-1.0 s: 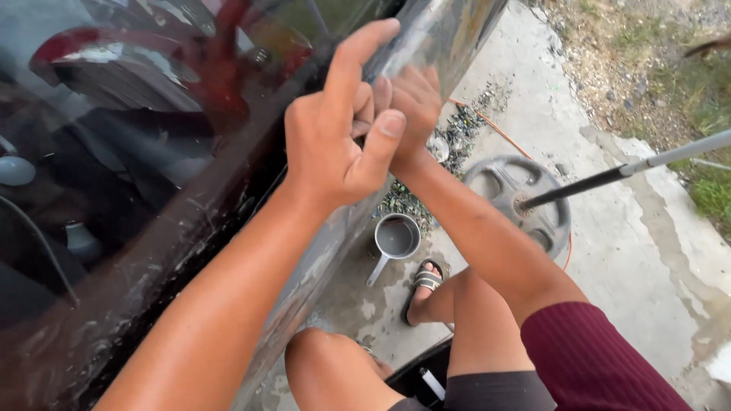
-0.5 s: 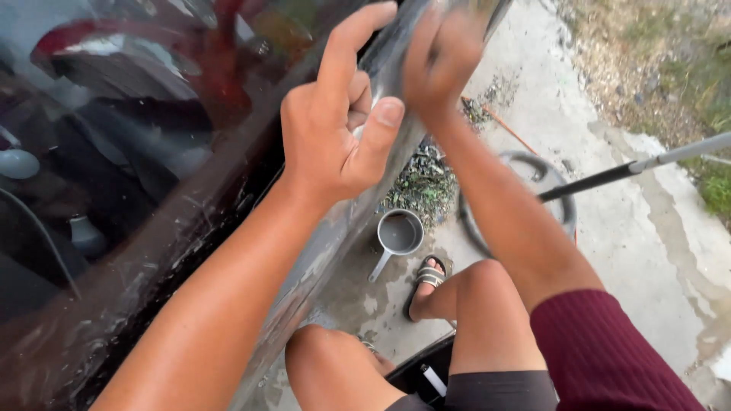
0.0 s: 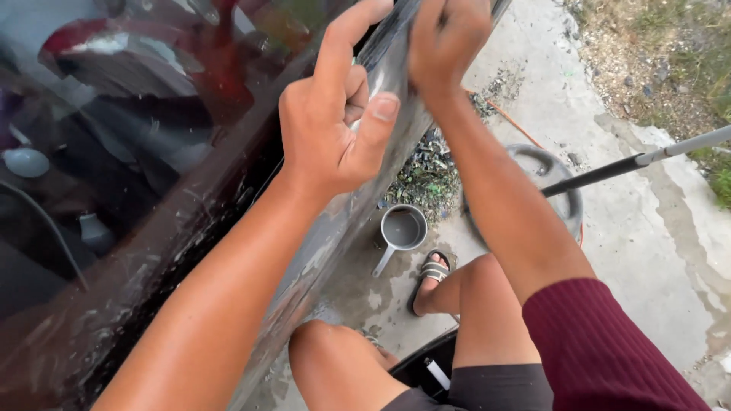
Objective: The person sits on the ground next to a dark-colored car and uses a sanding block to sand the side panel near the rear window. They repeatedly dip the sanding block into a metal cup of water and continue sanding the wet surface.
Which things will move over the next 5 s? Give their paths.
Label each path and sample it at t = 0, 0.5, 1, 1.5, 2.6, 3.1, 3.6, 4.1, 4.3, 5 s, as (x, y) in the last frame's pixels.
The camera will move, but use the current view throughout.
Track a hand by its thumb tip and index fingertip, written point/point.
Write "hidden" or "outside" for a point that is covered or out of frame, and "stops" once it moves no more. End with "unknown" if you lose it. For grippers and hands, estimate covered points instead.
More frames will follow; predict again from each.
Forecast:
reddish-brown sanding block: hidden hidden (468, 128) (422, 233) (407, 242) (398, 247) (385, 214) (421, 124) (460, 50) (522, 14)
left hand: (388, 90)/(377, 6) (389, 87)/(379, 4) (402, 141)/(398, 56) (417, 160)/(409, 87) unknown
right hand: (432, 3)/(442, 43) (433, 8)/(435, 50) (508, 78)/(484, 96) (429, 215)/(423, 219) (416, 238)/(418, 235) (408, 247)/(403, 247) (394, 220)/(393, 213) (430, 141)/(433, 121) (475, 65)/(482, 43) (543, 5)/outside

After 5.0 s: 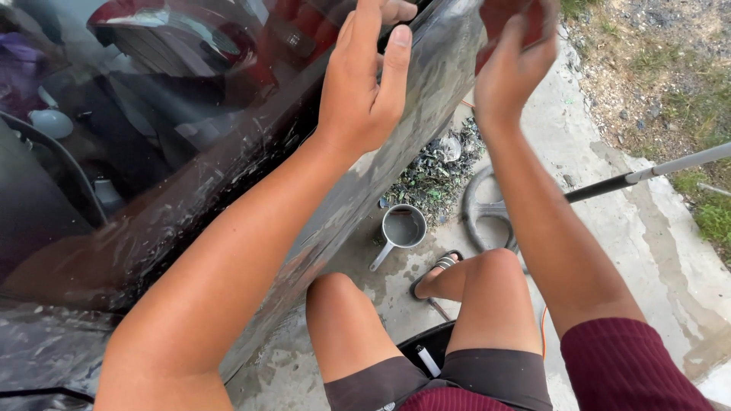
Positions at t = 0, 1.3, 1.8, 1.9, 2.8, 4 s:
reddish-brown sanding block: (506, 25) (415, 115) (415, 113) (421, 91) hidden hidden
left hand: (400, 34)/(408, 6) (418, 37)/outside (426, 47)/(431, 6) (430, 49)/(435, 6) (430, 47)/(431, 7) (432, 51)/(434, 14)
right hand: (523, 20)/outside (407, 143)/(405, 102) (405, 138)/(406, 94) (421, 123)/(423, 71) (411, 119)/(407, 74) (433, 113)/(427, 69)

